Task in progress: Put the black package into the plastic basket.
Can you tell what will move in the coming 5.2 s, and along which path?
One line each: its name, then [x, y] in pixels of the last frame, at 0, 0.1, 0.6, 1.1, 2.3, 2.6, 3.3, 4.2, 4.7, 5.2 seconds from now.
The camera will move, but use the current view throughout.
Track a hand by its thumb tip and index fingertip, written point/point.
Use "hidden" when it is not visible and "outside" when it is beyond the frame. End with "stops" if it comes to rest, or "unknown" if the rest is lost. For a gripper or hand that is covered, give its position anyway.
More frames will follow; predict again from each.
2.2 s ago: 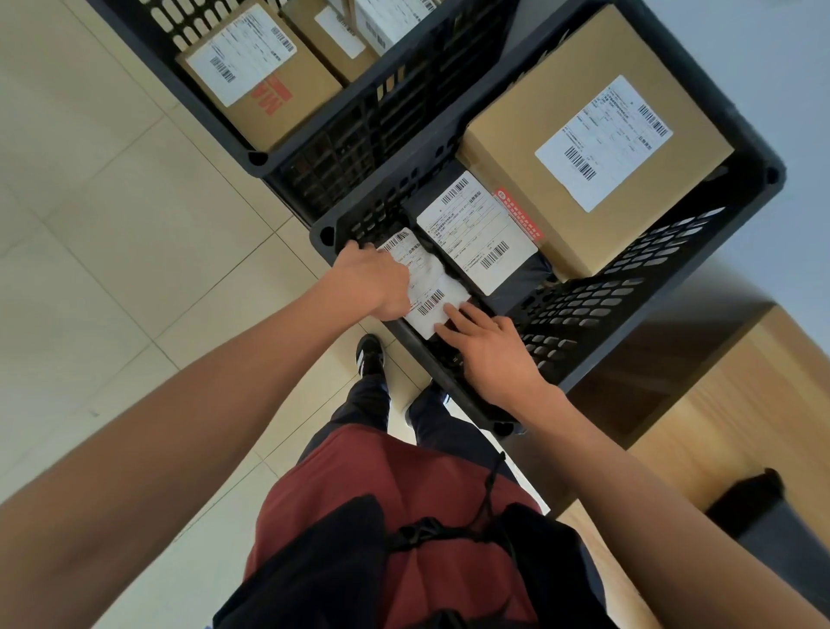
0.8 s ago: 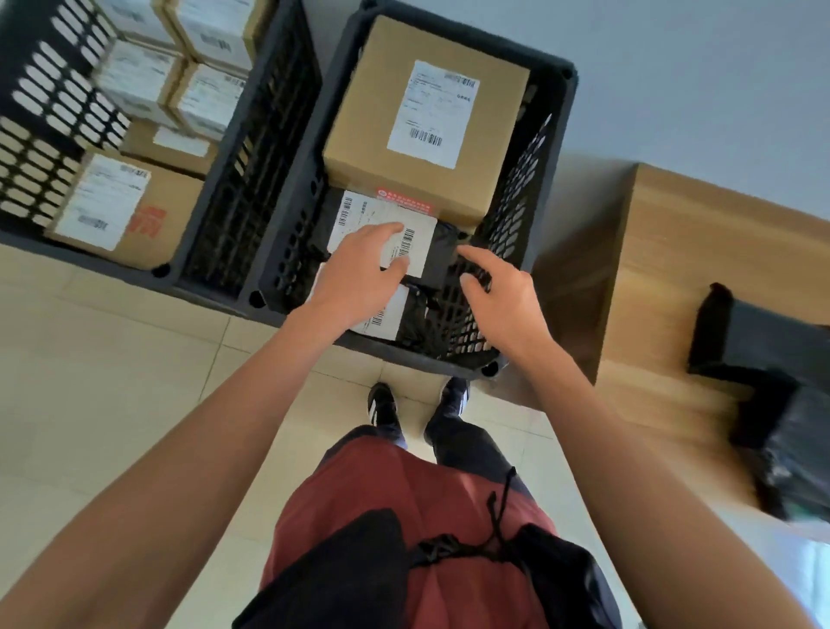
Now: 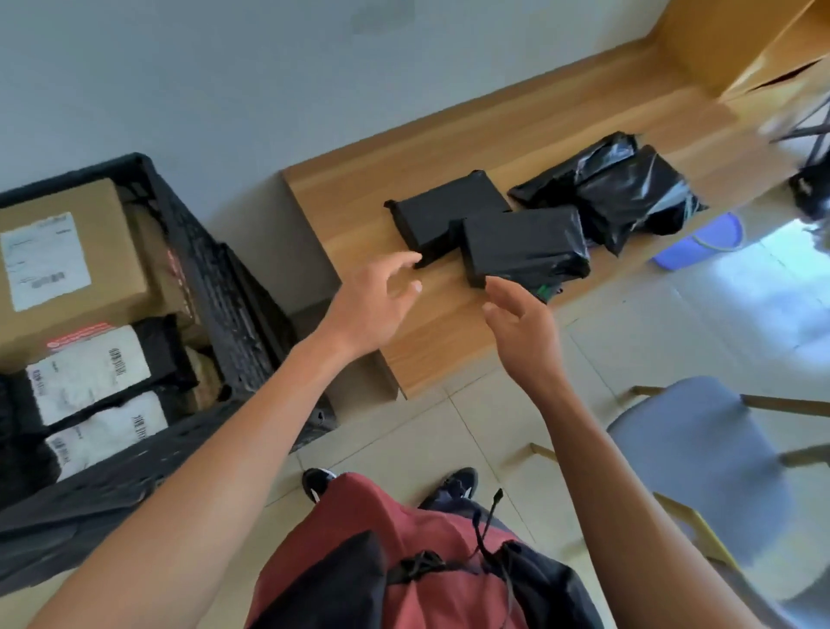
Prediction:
black plastic mailer package: [525, 246] [525, 246] [525, 246] [525, 246] [507, 241] [497, 209] [469, 192] [507, 137] [491, 148] [492, 151]
left hand: [416, 279]/[418, 252] [468, 282]/[469, 255] [581, 280]/[580, 258] [542, 243]/[539, 225] [501, 245]/[473, 223] [498, 233]/[460, 204] [491, 198]/[472, 185] [505, 168]/[465, 176] [484, 165]/[466, 153] [445, 133]/[435, 135]
right hand: [491, 305]/[488, 275] [537, 310]/[535, 281] [646, 322]/[648, 295] [608, 270]/[612, 243] [564, 227]/[559, 219] [562, 171]/[559, 163] [555, 129]/[543, 132] [550, 150]/[555, 137] [557, 131]/[561, 134] [575, 124]/[555, 129]

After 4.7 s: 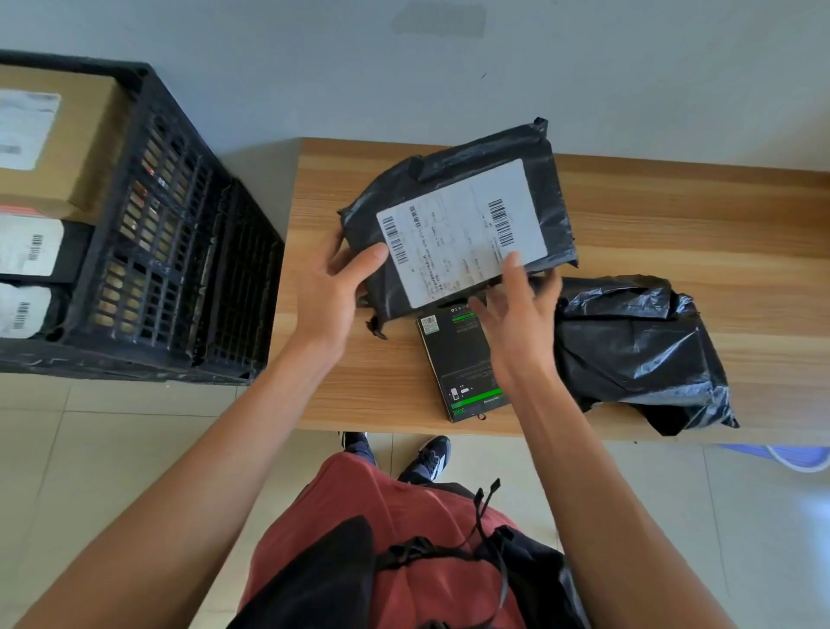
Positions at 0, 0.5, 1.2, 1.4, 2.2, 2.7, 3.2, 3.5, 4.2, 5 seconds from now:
black plastic mailer package: [458, 230] [454, 233] [436, 188] [423, 200] [354, 256] [95, 312] outside outside outside [1, 230]
left hand: [384, 254]/[377, 228] [343, 198]/[360, 191] [435, 246]/[399, 200] [414, 259]/[373, 213] [324, 299]/[301, 243] [80, 362]/[49, 309] outside outside outside [13, 255]/[32, 218]
right hand: [507, 256]/[542, 256] [537, 259]/[521, 250] [475, 267]/[489, 264] [520, 253]/[549, 232] [391, 285]/[391, 258] [133, 336]/[132, 305] outside outside outside outside

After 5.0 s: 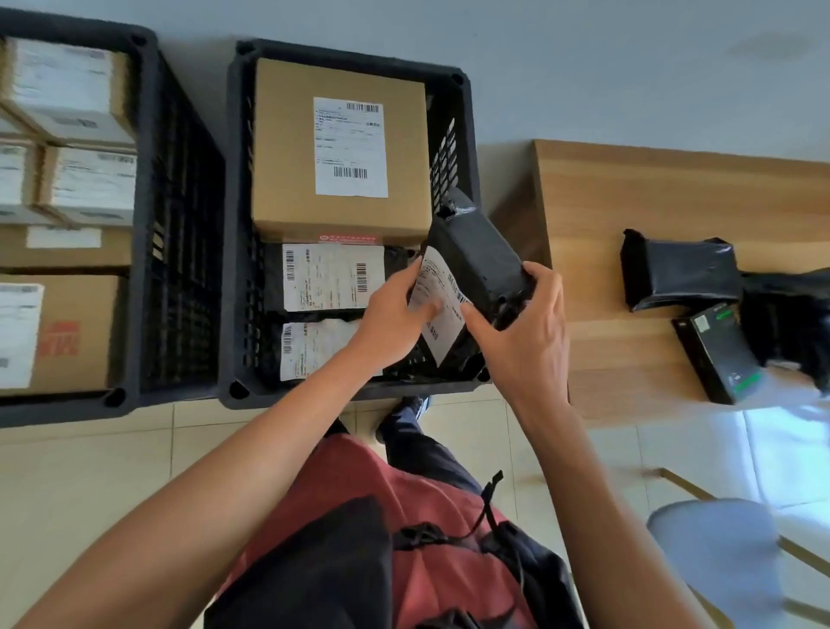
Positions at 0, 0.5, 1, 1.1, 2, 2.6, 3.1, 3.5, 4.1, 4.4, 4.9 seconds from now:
black plastic mailer package: [467, 279] [455, 302] [438, 329] [439, 330] [438, 324] [438, 324] [438, 324] [438, 324] hidden hidden hidden
left hand: [437, 299]/[424, 255] [430, 316]/[433, 279] [394, 329]/[417, 302] [395, 329]/[418, 301] [419, 274]/[432, 253] [646, 336]/[656, 312] [778, 397]/[782, 374] [746, 338]/[747, 315] [691, 269]/[680, 248] [668, 267]/[641, 248] [667, 266]/[649, 251]
right hand: [464, 306]/[522, 270] [448, 330]/[477, 300] [465, 356]/[449, 333] [460, 355]/[443, 332] [492, 305]/[494, 287] [709, 375]/[720, 352] outside [806, 385]/[812, 363] [761, 317]/[770, 298] [746, 290]/[759, 271] [735, 270]/[735, 260]

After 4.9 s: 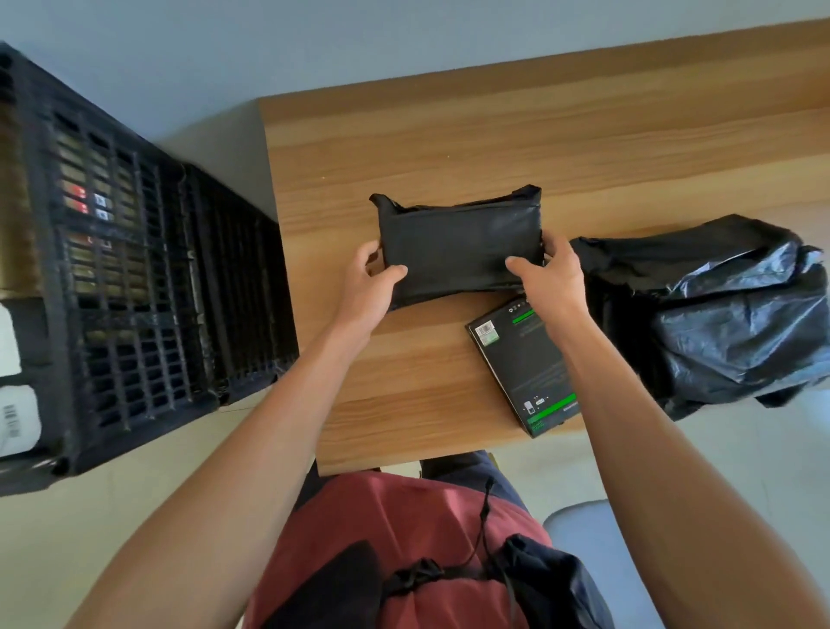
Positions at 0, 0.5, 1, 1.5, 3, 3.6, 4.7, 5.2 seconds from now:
black plastic mailer package: [460, 246] [403, 190] [414, 197] [415, 170] [353, 203] [360, 239] outside outside
left hand: [400, 266]/[390, 243] [380, 254]/[329, 171] [390, 310]/[404, 259] [359, 264]/[313, 238] [334, 268]/[299, 213] [326, 286]/[317, 230] outside outside
right hand: [511, 257]/[535, 235] [505, 188]/[512, 200] [452, 226]/[447, 201] [408, 260]/[467, 189] [467, 264]/[486, 213] [454, 287]/[447, 215] outside outside

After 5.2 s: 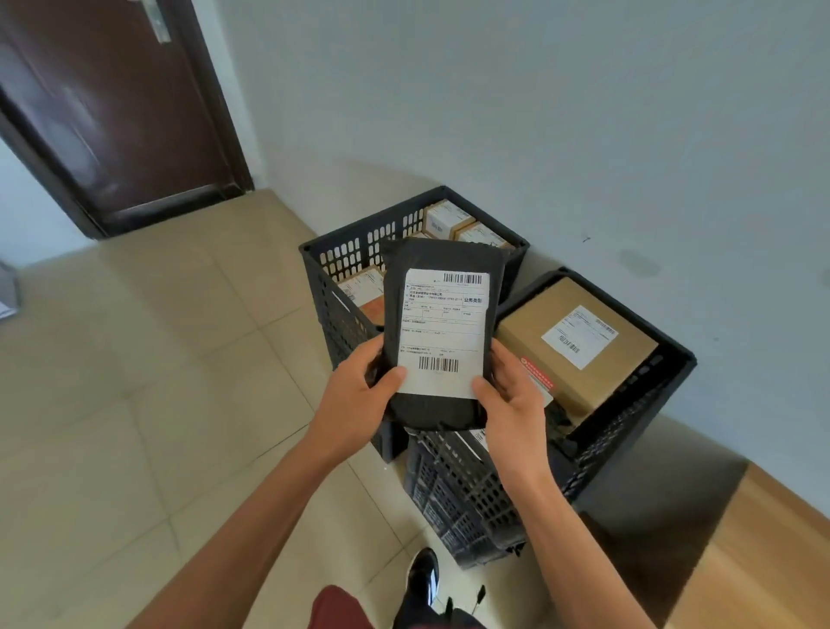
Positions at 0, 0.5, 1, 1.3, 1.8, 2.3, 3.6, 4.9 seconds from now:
black plastic mailer package: [441, 332] [418, 269] [385, 217] [392, 214] [396, 227] [370, 253] [366, 237] hidden
left hand: [398, 365]/[407, 330] [391, 304]/[396, 276] [369, 263]/[380, 233] [378, 256]/[387, 236] [385, 260]/[385, 263] [364, 273]/[355, 281] [405, 244]/[415, 249] outside
right hand: [477, 379]/[487, 338] [449, 315]/[452, 280] [424, 278]/[428, 249] [425, 271]/[436, 249] [434, 256]/[429, 242] [407, 282]/[398, 273] [438, 271]/[444, 261] outside

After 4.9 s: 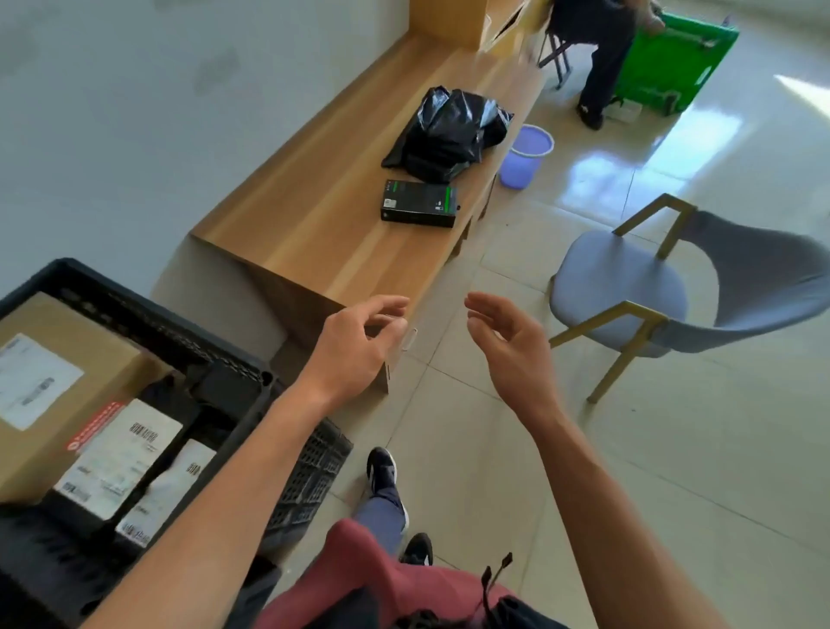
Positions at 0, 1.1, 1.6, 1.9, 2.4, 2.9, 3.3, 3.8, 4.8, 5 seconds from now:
black box with green stripes: [419, 202] [419, 202] [419, 202] [419, 202] [418, 199] [409, 173] [388, 140] [387, 115] [387, 119] [379, 135]
left hand: [403, 319]/[409, 299] [484, 157]/[485, 152] [441, 164]/[438, 159] [423, 206]/[413, 189] [424, 237]/[419, 193] [427, 179]/[399, 172] [388, 127]/[369, 138] [386, 121]/[363, 129] [394, 123]/[372, 125] [388, 135]/[366, 132]
right hand: [471, 317]/[468, 293] [514, 174]/[508, 162] [482, 164]/[472, 153] [457, 175]/[451, 168] [455, 184]/[443, 182] [435, 133]/[424, 134] [411, 114]/[399, 109] [408, 105]/[395, 100] [408, 102]/[392, 98] [399, 120]/[381, 114]

